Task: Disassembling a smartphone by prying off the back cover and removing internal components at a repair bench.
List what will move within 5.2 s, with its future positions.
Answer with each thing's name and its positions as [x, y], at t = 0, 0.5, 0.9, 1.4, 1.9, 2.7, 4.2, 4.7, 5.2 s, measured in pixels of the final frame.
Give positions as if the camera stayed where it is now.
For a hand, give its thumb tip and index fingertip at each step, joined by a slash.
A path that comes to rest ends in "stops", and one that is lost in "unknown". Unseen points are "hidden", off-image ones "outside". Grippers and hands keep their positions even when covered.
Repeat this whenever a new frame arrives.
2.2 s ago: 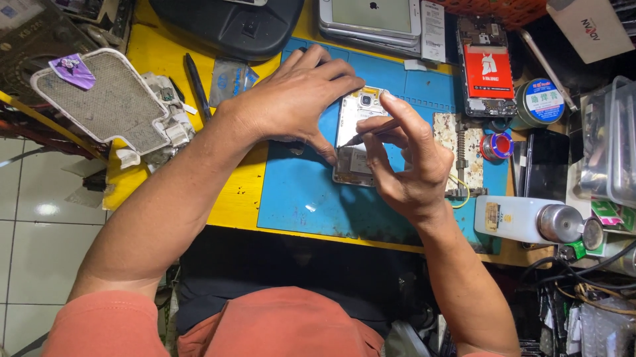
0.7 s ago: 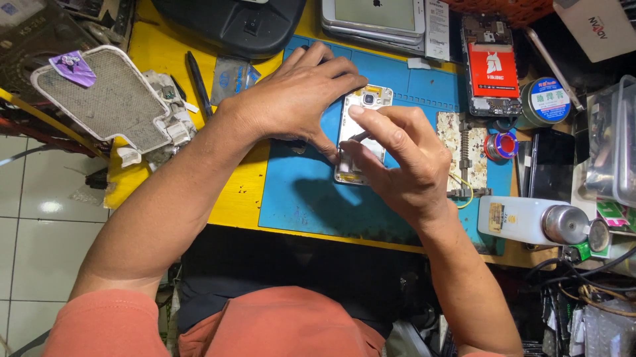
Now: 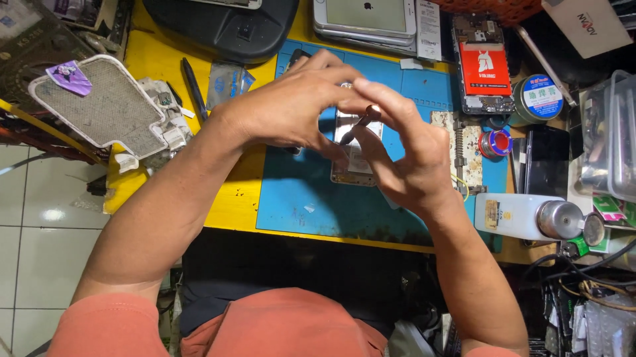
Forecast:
brown precision screwdriver: [360, 124] [351, 126] [354, 124] [356, 130] [358, 132] [358, 133] [461, 108] [472, 113] [437, 121]
left hand: [343, 166]/[374, 120] [349, 144]/[349, 131] [360, 154]/[345, 136] [336, 176]/[372, 88] [334, 177]/[366, 86] [333, 177]/[366, 84] [411, 123]/[411, 107] [410, 103]/[405, 110] [387, 89]/[383, 86]
right hand: [357, 128]/[363, 87] [347, 121]/[352, 103] [343, 131]/[357, 96] [365, 123]/[360, 95] [365, 133]/[357, 102] [348, 134]/[360, 105] [469, 109]/[499, 80] [480, 112]/[510, 86] [436, 120]/[461, 94]

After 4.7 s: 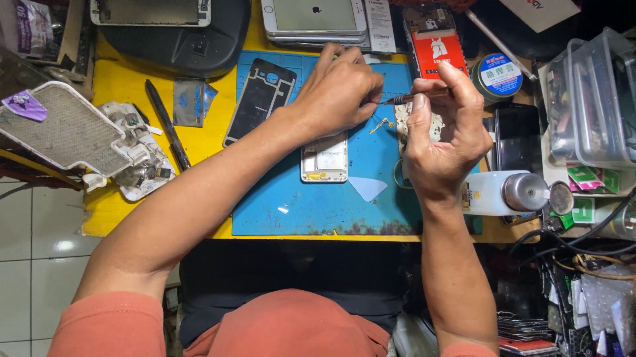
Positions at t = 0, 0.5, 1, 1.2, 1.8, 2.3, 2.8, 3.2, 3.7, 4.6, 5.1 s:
brown precision screwdriver: [415, 97] [384, 110] [378, 112] [377, 111] [369, 107] [363, 100] [362, 102] [362, 105] [365, 101] [365, 108] [372, 132]
left hand: [371, 97]/[367, 104] [344, 86]/[340, 83] [335, 145]/[332, 83] [335, 145]/[332, 84] [342, 146]/[347, 109] [352, 131]/[350, 125] [352, 132]/[341, 125] [353, 143]/[343, 125] [351, 153]/[345, 122] [350, 157]/[347, 122] [351, 160]/[349, 134]
right hand: [424, 96]/[443, 67] [385, 108]/[400, 81] [379, 111]/[392, 84] [379, 111]/[391, 84] [358, 101]/[370, 75] [361, 95]/[371, 56] [348, 106]/[357, 69] [354, 98]/[366, 70] [372, 103]/[374, 64] [369, 104]/[373, 73] [370, 132]/[380, 103]

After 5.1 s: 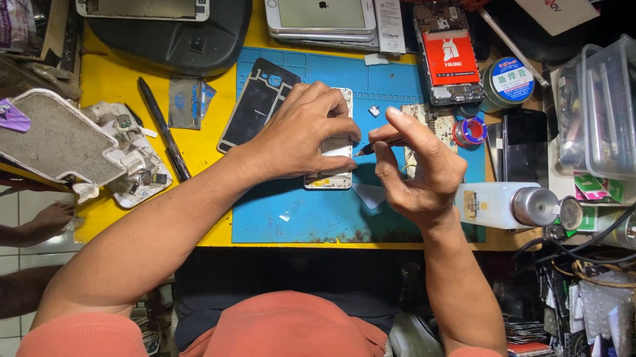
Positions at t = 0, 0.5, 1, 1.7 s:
left hand: [356, 167]/[355, 140] [353, 167]/[351, 154] stops

